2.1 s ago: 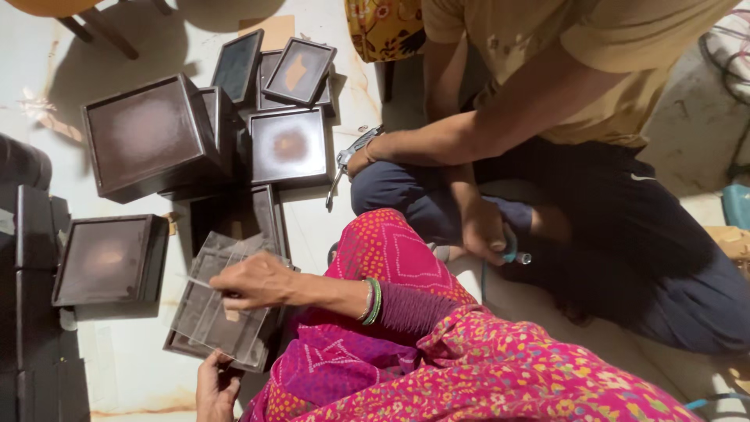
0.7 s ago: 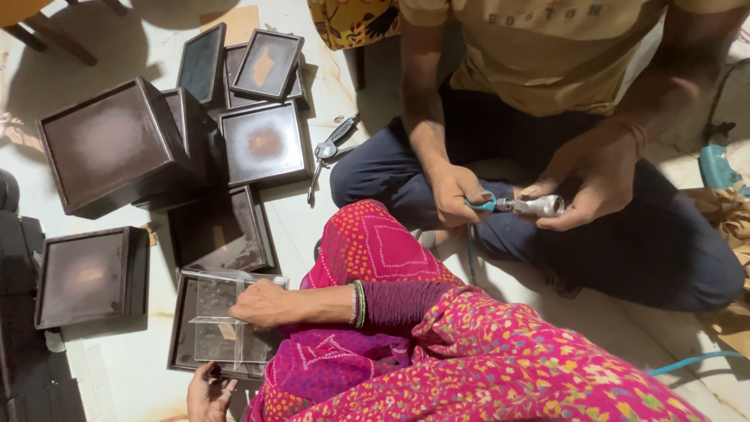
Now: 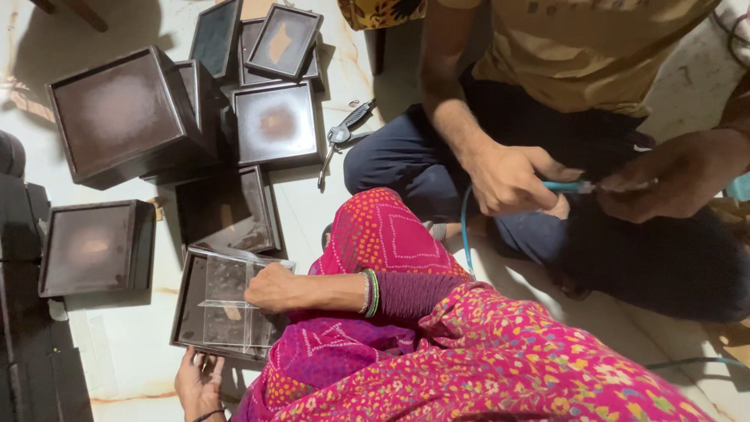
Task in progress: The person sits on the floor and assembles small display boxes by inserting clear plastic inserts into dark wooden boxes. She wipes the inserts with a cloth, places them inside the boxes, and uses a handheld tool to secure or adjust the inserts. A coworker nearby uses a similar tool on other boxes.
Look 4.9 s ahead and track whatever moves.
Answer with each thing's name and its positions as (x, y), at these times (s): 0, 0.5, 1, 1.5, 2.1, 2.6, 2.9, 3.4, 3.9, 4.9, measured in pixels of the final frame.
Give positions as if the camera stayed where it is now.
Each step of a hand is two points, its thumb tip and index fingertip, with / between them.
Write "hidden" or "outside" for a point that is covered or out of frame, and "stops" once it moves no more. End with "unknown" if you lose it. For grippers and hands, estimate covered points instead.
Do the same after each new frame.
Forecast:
clear plastic divider insert: (240, 302) (241, 304) (239, 305) (239, 305) (240, 305) (239, 305) (240, 307) (242, 307) (239, 308) (229, 314)
dark wooden hinged box: (229, 305) (228, 308) (227, 308) (227, 308) (230, 306) (226, 306) (226, 307) (226, 306) (223, 308) (215, 315)
left hand: (188, 336)/(197, 335) (191, 336)/(193, 329) (208, 339)/(205, 325) (208, 336)/(202, 335) (210, 375)/(225, 326) (216, 334)/(217, 335) (211, 340)/(197, 346) (206, 339)/(212, 340) (210, 332)/(222, 340) (241, 368)/(240, 365)
right hand: (264, 305)/(266, 297) (263, 308)/(263, 301) (261, 307)/(260, 301) (260, 305)/(260, 301) (257, 306)/(259, 304) (260, 307)/(261, 304) (261, 307)/(261, 303) (262, 308)/(263, 303) (265, 310)/(265, 302) (255, 327)/(256, 311)

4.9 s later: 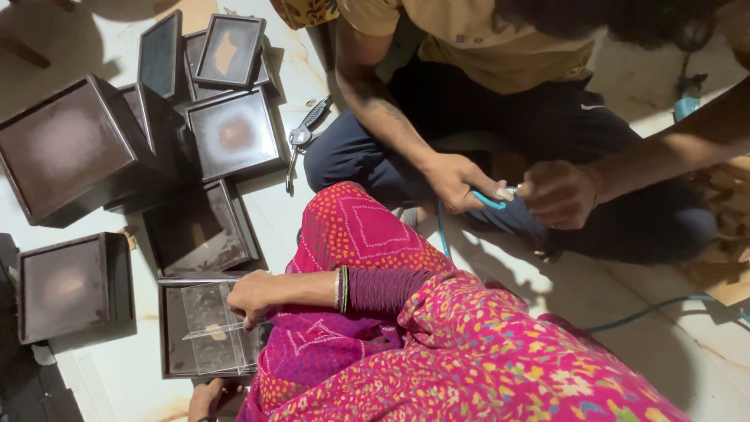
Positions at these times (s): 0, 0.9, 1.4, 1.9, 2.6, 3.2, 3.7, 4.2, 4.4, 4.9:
clear plastic divider insert: (223, 325) (219, 326) (218, 311) (187, 320) (194, 337) (184, 336) (190, 327) (194, 322) (205, 312) (195, 316)
dark wooden hinged box: (211, 328) (208, 331) (218, 326) (220, 328) (212, 352) (204, 362) (196, 366) (191, 369) (186, 377) (191, 373)
left hand: (245, 374)/(244, 372) (220, 374)/(213, 381) (159, 376)/(176, 374) (166, 367)/(180, 369) (149, 397)/(153, 401) outside (240, 335)/(223, 348) (242, 345)/(224, 348) (200, 352)/(175, 358) outside
right hand: (250, 333)/(250, 318) (252, 336)/(253, 321) (249, 310)/(239, 303) (202, 298)/(204, 292) (203, 309)/(202, 301) (203, 308)/(203, 302) (207, 298)/(204, 292) (206, 290)/(205, 285) (200, 278)/(211, 267) (199, 282)/(204, 273)

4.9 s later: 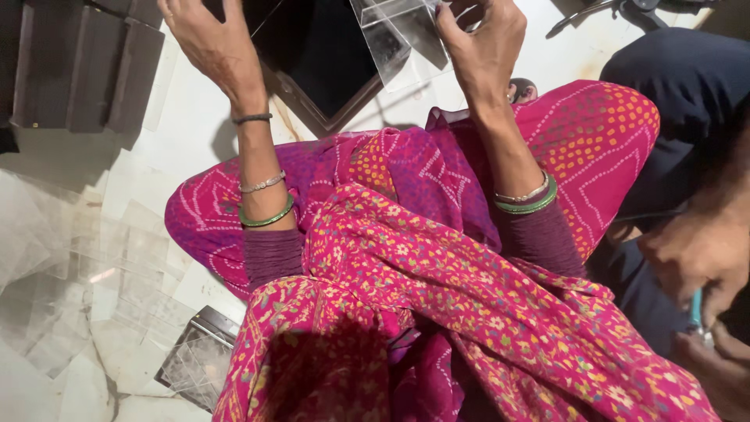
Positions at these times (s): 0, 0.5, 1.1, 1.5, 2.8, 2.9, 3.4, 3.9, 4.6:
clear plastic divider insert: (401, 26) (385, 25) (382, 30) (382, 33) (382, 42) (381, 42) (380, 43) (382, 49) (384, 54)
left hand: outside outside (281, 84)/(280, 80) (292, 83)/(285, 80) (241, 70)/(238, 58) (244, 74)/(241, 61) (257, 60)/(254, 65) (266, 68)/(265, 72) (264, 76)/(274, 82)
right hand: (444, 3)/(456, 1) (429, 18)/(432, 9) (427, 22)/(431, 13) (426, 25)/(430, 14) (424, 31)/(425, 24) (424, 33)/(425, 25) (422, 35)/(422, 26) (423, 37)/(422, 28) (421, 43)/(416, 35)

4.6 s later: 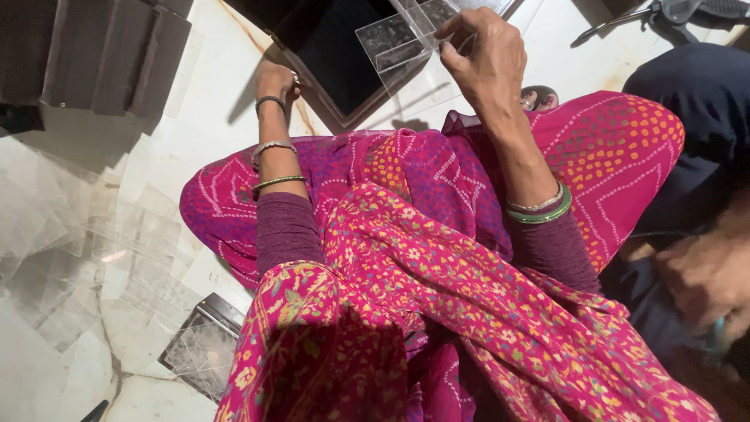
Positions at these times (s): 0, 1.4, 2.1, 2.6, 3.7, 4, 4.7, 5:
clear plastic divider insert: (410, 52) (413, 41) (391, 50) (397, 63) (392, 63) stops
left hand: (287, 69)/(295, 75) (298, 55)/(290, 69) (306, 84)/(291, 84) (311, 87)/(302, 95) (285, 55)/(276, 61) (282, 47)/(274, 57) (262, 37)/(265, 53) (248, 33)/(249, 41)
right hand: (449, 42)/(445, 34) (431, 55)/(439, 32) (401, 62)/(393, 40) (410, 60)/(407, 53) (414, 64)/(417, 64) (416, 57)/(419, 59) stops

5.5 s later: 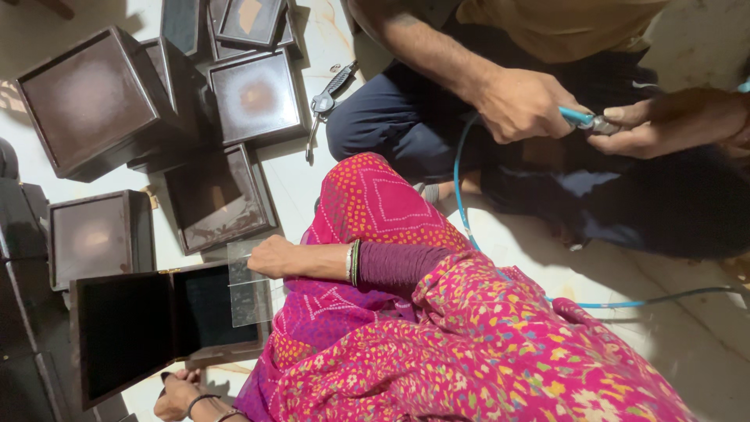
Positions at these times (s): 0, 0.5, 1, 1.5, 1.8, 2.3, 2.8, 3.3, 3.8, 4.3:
clear plastic divider insert: (254, 281) (253, 282) (252, 281) (251, 280) (251, 279) (255, 277) (259, 275) (245, 277) (251, 280) (209, 279)
left hand: (167, 370)/(179, 368) (147, 371)/(178, 368) (158, 376)/(167, 372) (157, 364)/(166, 362) (155, 362)/(164, 361) unknown
right hand: (263, 266)/(265, 265) (266, 269)/(265, 267) (263, 268)/(264, 266) (263, 267)/(263, 266) (262, 267)/(263, 267) (265, 265)/(267, 263) (272, 262)/(274, 261) (257, 255)/(242, 257) (265, 272)/(264, 266) (216, 268)/(228, 259)

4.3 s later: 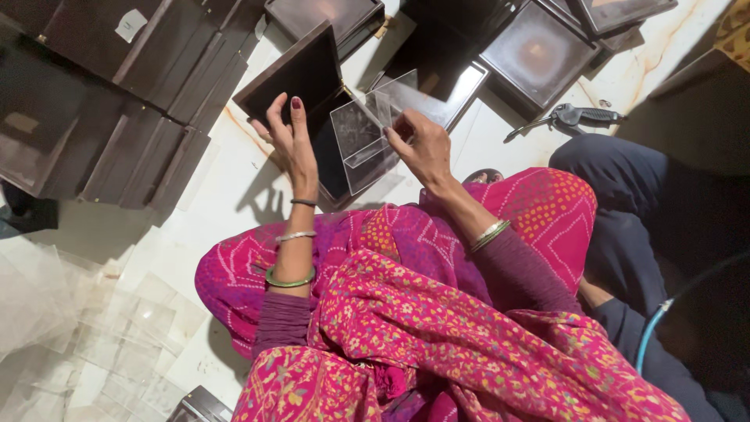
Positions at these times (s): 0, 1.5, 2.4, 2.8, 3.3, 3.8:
clear plastic divider insert: (375, 131) (370, 118) (364, 121) (362, 105) (352, 149) (355, 132)
black wiping cloth: (28, 215) (28, 215) (49, 200) (111, 214) (331, 123) (439, 66)
left hand: (298, 105)/(287, 97) (48, 207)/(16, 203) (86, 173)/(68, 174) (78, 215)/(77, 208) (335, 109)/(332, 83) (372, 140)/(373, 115)
right hand: (389, 131)/(400, 134) (374, 122)/(382, 121) (366, 130)/(375, 127) (352, 106)/(359, 98) (361, 125)/(349, 94) (461, 51)/(459, 46)

